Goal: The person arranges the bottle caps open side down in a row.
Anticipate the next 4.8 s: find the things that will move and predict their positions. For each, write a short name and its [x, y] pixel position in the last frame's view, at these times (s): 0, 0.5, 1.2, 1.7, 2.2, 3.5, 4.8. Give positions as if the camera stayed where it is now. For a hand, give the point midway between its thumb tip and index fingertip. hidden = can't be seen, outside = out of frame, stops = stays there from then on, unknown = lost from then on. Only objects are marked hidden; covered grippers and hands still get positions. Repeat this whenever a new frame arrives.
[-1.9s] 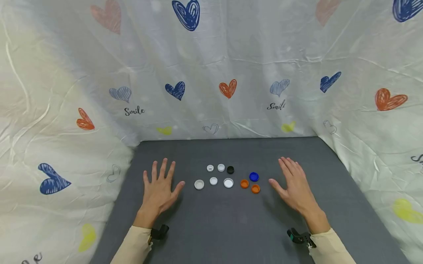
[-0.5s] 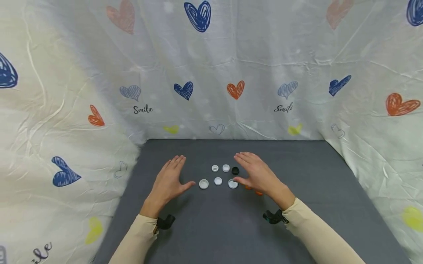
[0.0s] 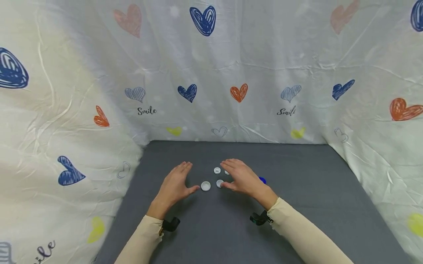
large white bottle cap: [206, 186] [206, 186] [206, 186] [205, 186] [206, 185] [217, 197] [217, 195]
left hand: [194, 176] [197, 181] [201, 184] [202, 186] [204, 186] [214, 198] [212, 197]
right hand: [219, 175] [210, 181] [208, 187] [208, 188] [208, 187] [216, 198] [220, 199]

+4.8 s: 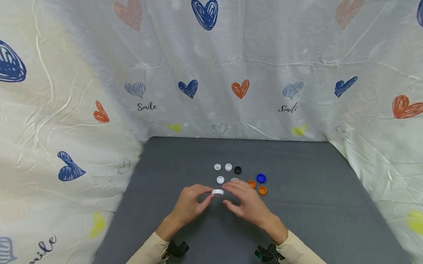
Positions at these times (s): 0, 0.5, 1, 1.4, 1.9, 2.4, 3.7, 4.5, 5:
large white bottle cap: [217, 191] [217, 195] [219, 195] [214, 195] [203, 203] [199, 212] stops
left hand: [213, 194] [213, 197] [215, 196] [211, 197] [200, 204] [197, 212] [204, 187] [216, 181] [216, 182]
right hand: [221, 195] [218, 197] [219, 197] [215, 197] [203, 205] [200, 213] [218, 185] [223, 179] [223, 182]

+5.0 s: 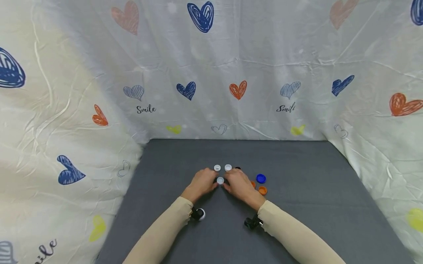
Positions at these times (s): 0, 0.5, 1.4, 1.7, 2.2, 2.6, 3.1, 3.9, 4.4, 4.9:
white bottle cap with green logo: [220, 180] [220, 180] [223, 180] [225, 184] [226, 191] [226, 190] [227, 189] [224, 190] stops
left hand: [216, 183] [215, 183] [221, 182] [221, 185] [223, 192] [222, 191] [222, 190] [220, 192] stops
right hand: [223, 183] [222, 183] [223, 182] [225, 185] [226, 192] [226, 192] [226, 191] [226, 191] [225, 193] [225, 195]

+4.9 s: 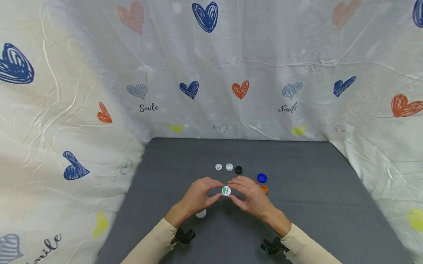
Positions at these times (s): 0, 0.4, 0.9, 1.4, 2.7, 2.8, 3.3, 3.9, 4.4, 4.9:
white bottle cap with green logo: [226, 191] [221, 205] [220, 215] stops
left hand: [222, 192] [219, 206] [217, 216] [217, 218] [229, 181] [230, 181] [231, 183] [231, 184] [231, 184] [228, 181]
right hand: [226, 193] [222, 207] [219, 216] [219, 218] [240, 180] [240, 180] [240, 181] [238, 184] [237, 183] [232, 181]

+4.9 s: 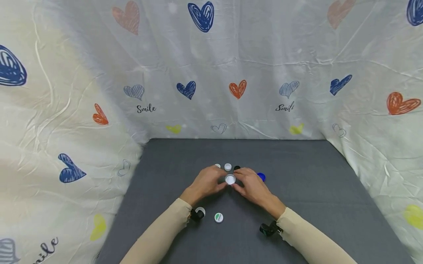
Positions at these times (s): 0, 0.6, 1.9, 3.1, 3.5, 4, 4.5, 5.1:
large white bottle cap: [230, 179] [227, 181] [225, 185] [222, 187] [223, 187] [225, 187] [233, 195] [239, 213]
left hand: [226, 181] [222, 182] [219, 185] [218, 189] [218, 189] [220, 187] [229, 196] [236, 214]
right hand: [231, 180] [227, 183] [226, 186] [224, 188] [225, 188] [226, 189] [234, 196] [239, 214]

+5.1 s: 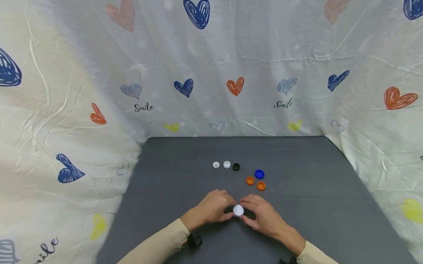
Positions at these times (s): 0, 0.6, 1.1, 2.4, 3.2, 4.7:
large white bottle cap: [238, 210] [236, 219] stops
left hand: [235, 211] [231, 220] [231, 215] [245, 180] [245, 183] [241, 177]
right hand: [238, 212] [236, 221] [237, 217] [253, 180] [252, 182] [244, 178]

